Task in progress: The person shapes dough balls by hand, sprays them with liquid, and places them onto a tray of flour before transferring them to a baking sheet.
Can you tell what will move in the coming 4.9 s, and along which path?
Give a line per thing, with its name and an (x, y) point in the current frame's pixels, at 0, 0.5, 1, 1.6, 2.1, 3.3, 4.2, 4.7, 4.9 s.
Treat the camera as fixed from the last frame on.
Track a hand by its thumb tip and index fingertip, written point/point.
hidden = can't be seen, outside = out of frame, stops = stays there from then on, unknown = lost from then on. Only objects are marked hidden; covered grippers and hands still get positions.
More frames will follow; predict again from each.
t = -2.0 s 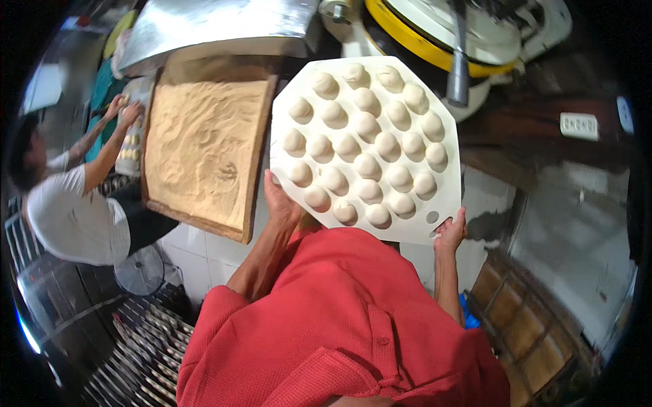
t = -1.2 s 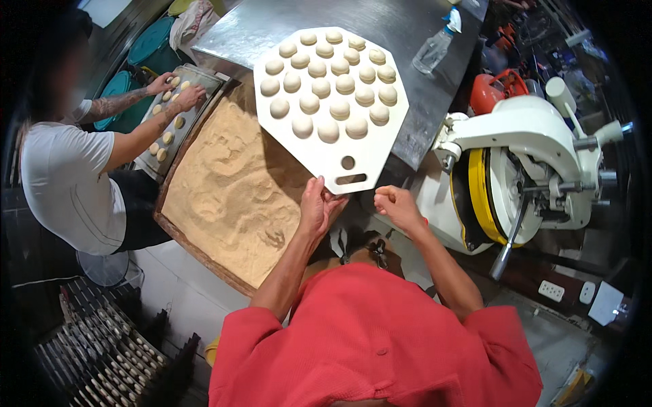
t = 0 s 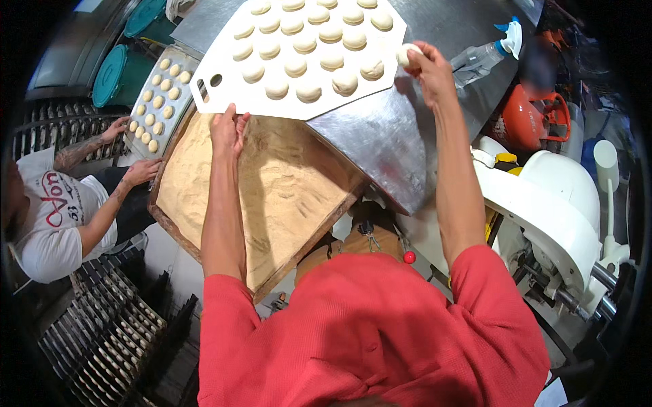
round dough ball: (409, 55) (389, 127) (423, 121) (428, 128) (428, 128) (428, 128) hidden hidden hidden
round dough ball: (344, 83) (345, 85) (345, 85) (338, 85) (357, 124) (443, 165) (442, 173) hidden hidden
left hand: (234, 104)/(238, 105) (380, 136)/(378, 122) (371, 129)/(375, 123) (325, 129)/(323, 118) (350, 123)/(350, 113) (407, 128)/(414, 106) (423, 143)/(426, 131) (382, 142)/(383, 135) (373, 134)/(373, 127)
right hand: (410, 49)/(412, 44) (400, 129)/(390, 110) (424, 121)/(425, 116) (343, 91)/(344, 70) (361, 131)/(369, 107) (425, 168)/(428, 156) (424, 171)/(434, 163) (403, 157)/(404, 151) (416, 153)/(417, 148)

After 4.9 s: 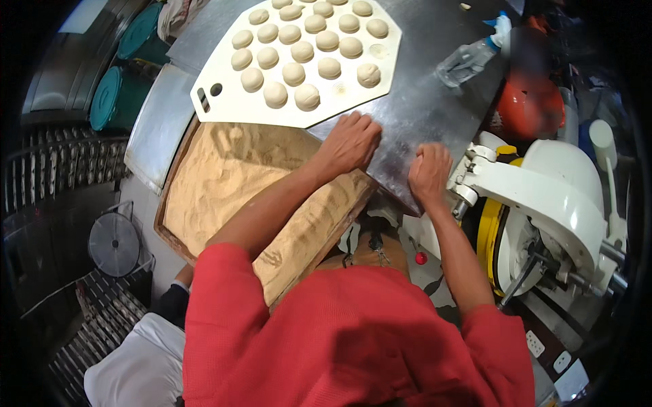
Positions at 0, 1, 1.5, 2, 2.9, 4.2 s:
left hand: (377, 140)/(377, 134) (376, 134)/(377, 124) (379, 146)/(384, 133) (376, 145)/(382, 132) (375, 147)/(381, 141) (348, 96)/(351, 73)
right hand: (420, 156)/(421, 151) (417, 134)/(417, 130) (422, 136)/(421, 135) (421, 137)/(420, 134) (423, 142)/(422, 139) (366, 77)/(365, 58)

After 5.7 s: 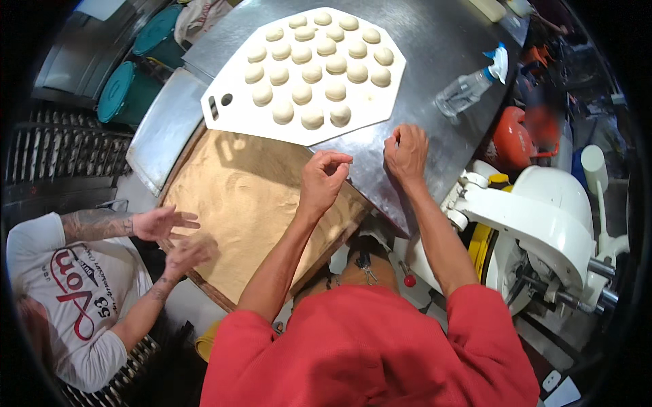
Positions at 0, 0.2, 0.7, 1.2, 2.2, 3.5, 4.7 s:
round dough ball: hidden hidden (399, 147) (392, 128) hidden hidden (374, 102)
small scrap of dough: hidden hidden hidden hidden hidden (318, 212) (418, 163)
left hand: (347, 161)/(350, 155) (312, 104)/(315, 99) (319, 22)/(316, 18) (321, 23)/(319, 20) (337, 183)/(338, 179) (322, 205)/(322, 199) (305, 133)/(296, 123)
right hand: (395, 143)/(399, 143) (399, 175)/(401, 171) (400, 143)/(400, 138) (398, 130)/(397, 127) (378, 154)/(376, 151) (350, 127)/(358, 97) (453, 41)/(453, 37)

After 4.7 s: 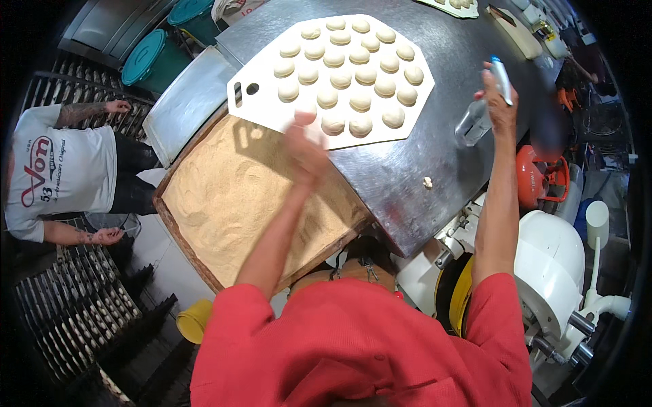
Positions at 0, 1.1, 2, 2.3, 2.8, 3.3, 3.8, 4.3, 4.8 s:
white octagonal plastic board: (336, 79) (321, 97) (327, 94) (327, 94) (327, 94) (327, 94) (327, 94) (327, 94) (311, 108)
round dough ball: (360, 126) (366, 132) (388, 123) (388, 123) (388, 123) (388, 123) (388, 123) (388, 123) (371, 143)
round dough ball: (393, 117) (382, 114) (402, 102) (407, 98) (407, 98) (407, 98) (407, 98) (407, 98) (395, 114)
clear spray bottle with blue and white trigger: (480, 114) (377, 123) (386, 169) (430, 150) (435, 96) (348, 89) (468, 112) (477, 111) (477, 111)
left hand: (320, 136)/(314, 124) (237, 174)/(245, 175) (239, 198)/(245, 195) (230, 205)/(236, 201) (228, 247)/(234, 242) (227, 274)/(232, 268) (231, 262)/(235, 259) (235, 272)/(240, 268) (223, 292)/(229, 287)
right hand: (482, 71)/(483, 65) (294, 79)/(316, 87) (304, 133)/(334, 124) (371, 94)/(387, 108) (403, 52)/(406, 61) (285, 78)/(302, 80) (486, 72)/(485, 70) (306, 180)/(307, 161) (230, 216)/(210, 207)

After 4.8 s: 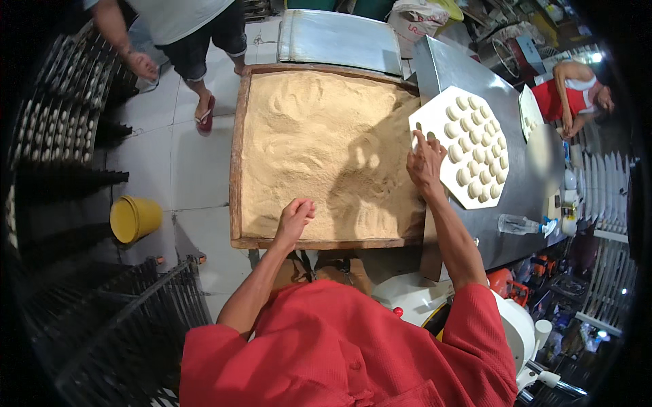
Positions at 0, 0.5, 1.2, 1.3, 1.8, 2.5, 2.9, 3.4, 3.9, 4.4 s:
white octagonal plastic board: (464, 146) (501, 136) (360, 115) (366, 145) (542, 142) (500, 158) (478, 143) (499, 123) stops
left hand: (310, 200)/(315, 201) (394, 131)/(391, 130) (278, 112)/(266, 115) (289, 131)/(281, 130) (434, 127)/(420, 110) (401, 185)/(398, 181) (335, 228)/(330, 224) (358, 242)/(351, 240) (344, 259)/(334, 256) (326, 255)/(320, 254)
right hand: (418, 153)/(419, 134) (584, 219)/(596, 204) (469, 116)/(458, 119) (475, 143)/(467, 157) (600, 221)/(602, 217) (481, 126)/(497, 109) (477, 198)/(493, 183) (488, 139)/(497, 145) (489, 130)/(498, 127) (487, 243)/(495, 237)

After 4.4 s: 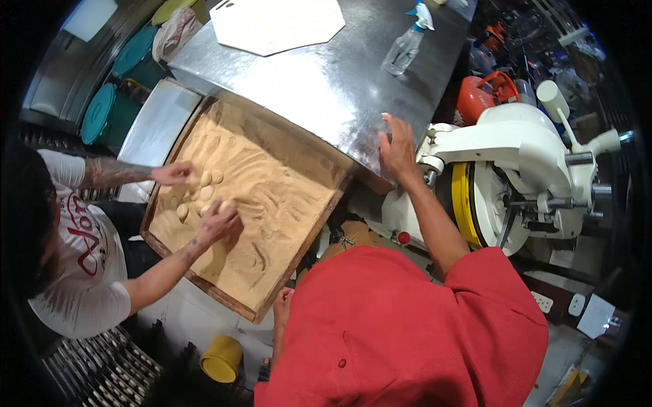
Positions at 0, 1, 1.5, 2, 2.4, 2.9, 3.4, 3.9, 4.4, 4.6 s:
left hand: (290, 288)/(290, 288) (301, 293)/(303, 296) (321, 320)/(316, 293) outside unknown
right hand: (377, 133)/(378, 118) (436, 54)/(423, 60) (354, 160)/(365, 134) (344, 186)/(351, 153) (360, 193)/(370, 174) (375, 196)/(375, 187) (389, 218)/(398, 198) (396, 223)/(406, 212) (389, 213)/(397, 200) (382, 203)/(390, 182)

